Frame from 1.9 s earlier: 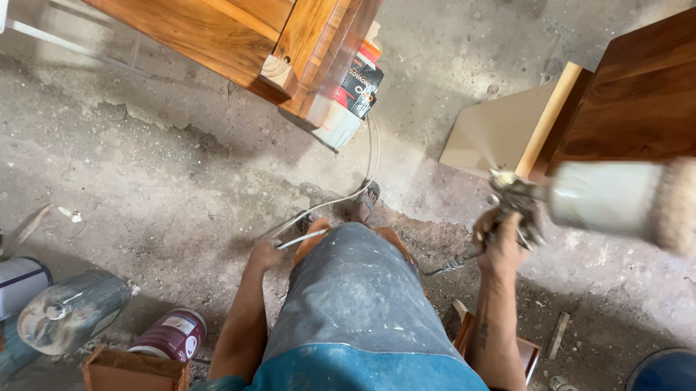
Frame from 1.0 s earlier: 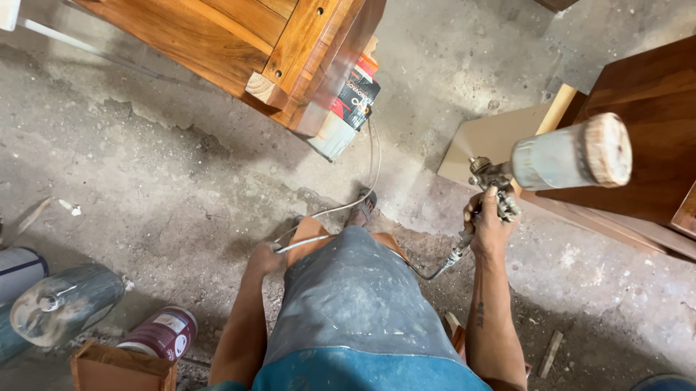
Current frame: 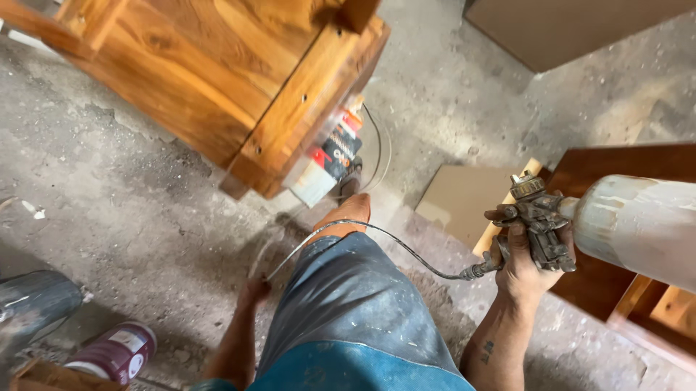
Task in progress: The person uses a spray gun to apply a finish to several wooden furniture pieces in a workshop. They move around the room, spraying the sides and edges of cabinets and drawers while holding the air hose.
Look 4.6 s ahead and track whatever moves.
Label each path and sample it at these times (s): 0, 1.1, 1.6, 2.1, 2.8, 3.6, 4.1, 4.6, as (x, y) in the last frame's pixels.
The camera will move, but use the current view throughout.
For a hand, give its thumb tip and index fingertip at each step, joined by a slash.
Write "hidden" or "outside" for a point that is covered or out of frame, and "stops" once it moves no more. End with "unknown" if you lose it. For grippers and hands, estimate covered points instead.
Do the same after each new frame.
spray gun with white cup: (587, 220) outside outside outside outside outside outside outside
thin grey air hose: (323, 227) (408, 82) (365, 1) outside outside outside outside outside
left hand: (280, 265)/(273, 266) (403, 151)/(399, 156) (395, 40)/(399, 49) outside outside outside outside outside
right hand: (513, 220)/(535, 208) outside outside outside outside outside outside outside

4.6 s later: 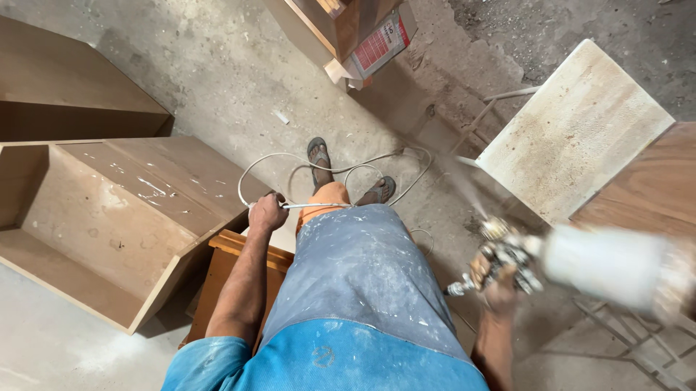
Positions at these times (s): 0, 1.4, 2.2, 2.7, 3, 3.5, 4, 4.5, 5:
spray gun with white cup: (560, 256) (618, 263) (614, 239) (584, 179) (612, 208) (641, 197) (569, 143) (664, 192) (604, 129)
thin grey air hose: (318, 205) (331, 202) (335, 196) (336, 205) (333, 195) (334, 203) (335, 204) (341, 195) (341, 205)
left hand: (289, 202)/(287, 196) (302, 205)/(300, 199) (308, 207)/(305, 202) (307, 210)/(304, 205) (306, 207)/(302, 203) (307, 210)/(303, 205) (308, 209)/(305, 204) (312, 211)/(309, 207) (314, 214)/(312, 209)
right hand: (513, 269)/(485, 253) (562, 275)/(526, 254) (556, 249)/(527, 230) (538, 200)/(516, 202) (554, 216)/(519, 219) (581, 214)/(544, 202) (530, 164)/(521, 160) (597, 198)/(569, 190) (557, 151)/(542, 147)

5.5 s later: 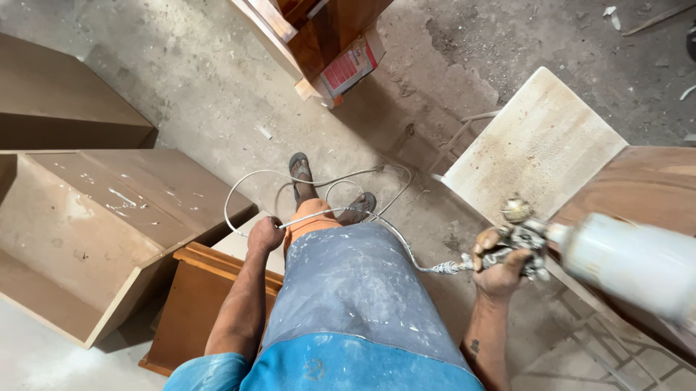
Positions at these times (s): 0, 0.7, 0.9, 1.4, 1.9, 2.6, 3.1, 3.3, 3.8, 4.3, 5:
spray gun with white cup: (580, 245) (537, 245) (503, 226) (496, 231) (479, 306) outside (463, 385) (453, 371) (469, 285) (485, 164) (488, 59)
thin grey air hose: (315, 214) (312, 223) (312, 225) (315, 223) (356, 204) (453, 196) (475, 179) (478, 163) (514, 88) (544, 66) outside
left hand: (287, 224)/(284, 221) (286, 231)/(283, 227) (286, 231)/(284, 227) (290, 232)/(288, 228) (330, 190)/(329, 184) (448, 172)/(462, 170) (493, 142)/(503, 146) (501, 131)/(509, 132) (543, 62)/(544, 68) (587, 34)/(583, 41) outside
right hand: (524, 255)/(499, 234) (493, 263)/(470, 240) (467, 243)/(453, 228) (464, 249)/(455, 229) (446, 297)/(438, 299) (458, 349)/(465, 359) (454, 330)/(465, 343) (451, 326)/(461, 340) (487, 237)/(470, 267) (521, 134)/(479, 177) (513, 48)/(503, 53)

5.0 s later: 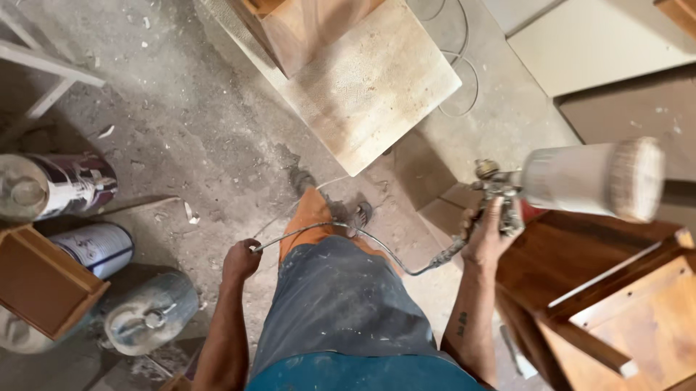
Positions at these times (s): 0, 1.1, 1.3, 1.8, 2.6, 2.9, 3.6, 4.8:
spray gun with white cup: (541, 181) (533, 270) (485, 217) (534, 287) (488, 278) (445, 236) (418, 246) (394, 320)
thin grey air hose: (304, 228) (280, 221) (277, 243) (281, 230) (261, 236) (253, 243) (235, 228) (210, 214)
left hand: (270, 239)/(267, 232) (246, 237)/(243, 233) (246, 246)/(245, 242) (251, 243)/(249, 240) (235, 241)/(234, 237) (226, 242)/(225, 237) (206, 223)/(208, 220) (182, 206)/(186, 203)
right hand: (500, 189)/(493, 188) (485, 267)/(457, 248) (448, 221)/(442, 219) (479, 286)/(445, 276) (448, 272)/(415, 273) (408, 244)/(405, 234) (383, 250)/(380, 241) (355, 311)/(347, 285)

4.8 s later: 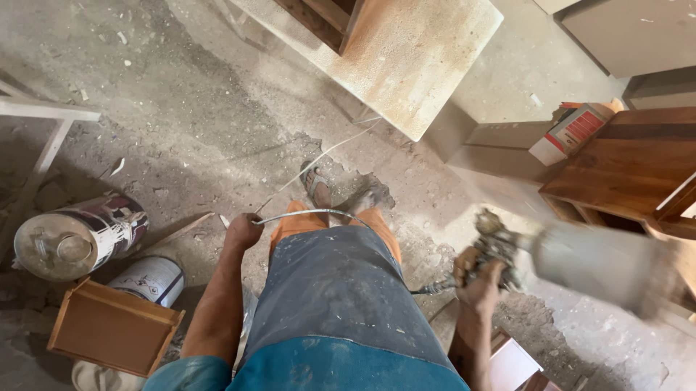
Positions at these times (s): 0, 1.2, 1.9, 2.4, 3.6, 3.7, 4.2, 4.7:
spray gun with white cup: (549, 254) (516, 216) (680, 167) (569, 29) outside outside outside outside
thin grey air hose: (302, 212) (331, 238) (382, 164) (394, 166) (509, 54) (509, 35) outside outside
left hand: (276, 211)/(274, 208) (313, 234)/(309, 230) (366, 169)/(354, 170) (390, 170)/(379, 171) (500, 72)/(493, 86) (501, 61)/(492, 72) outside/(507, 19) outside
right hand: (503, 257)/(480, 238) (482, 235)/(472, 228) (620, 190)/(570, 181) (555, 63)/(547, 69) outside outside outside outside

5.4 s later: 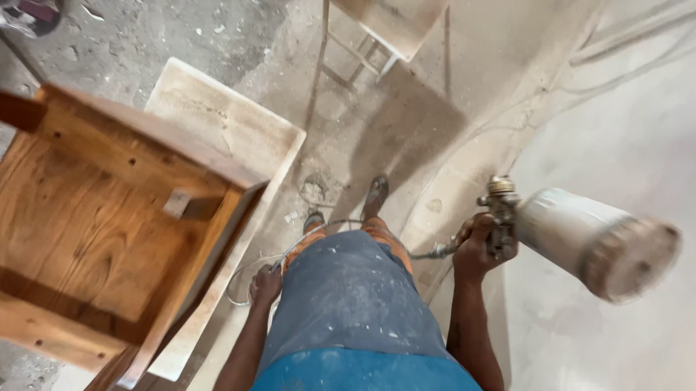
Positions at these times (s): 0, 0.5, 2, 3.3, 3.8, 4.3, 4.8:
spray gun with white cup: (538, 223) (605, 155) (623, 162) (532, 76) (516, 85) (586, 97) (503, 36)
thin grey air hose: (315, 230) (347, 205) (339, 208) (327, 216) (320, 207) (314, 202) (311, 212)
left hand: (284, 256)/(277, 264) (322, 218)/(312, 225) (317, 217)/(310, 229) (303, 228)/(297, 237) (297, 220)/(292, 231) (291, 222)/(288, 234) (287, 226)/(284, 236)
right hand: (487, 206)/(482, 208) (553, 152)/(550, 144) (562, 161)/(565, 145) (487, 95)/(487, 98) (473, 100)/(474, 109) (509, 101)/(510, 92) (457, 62)/(457, 68)

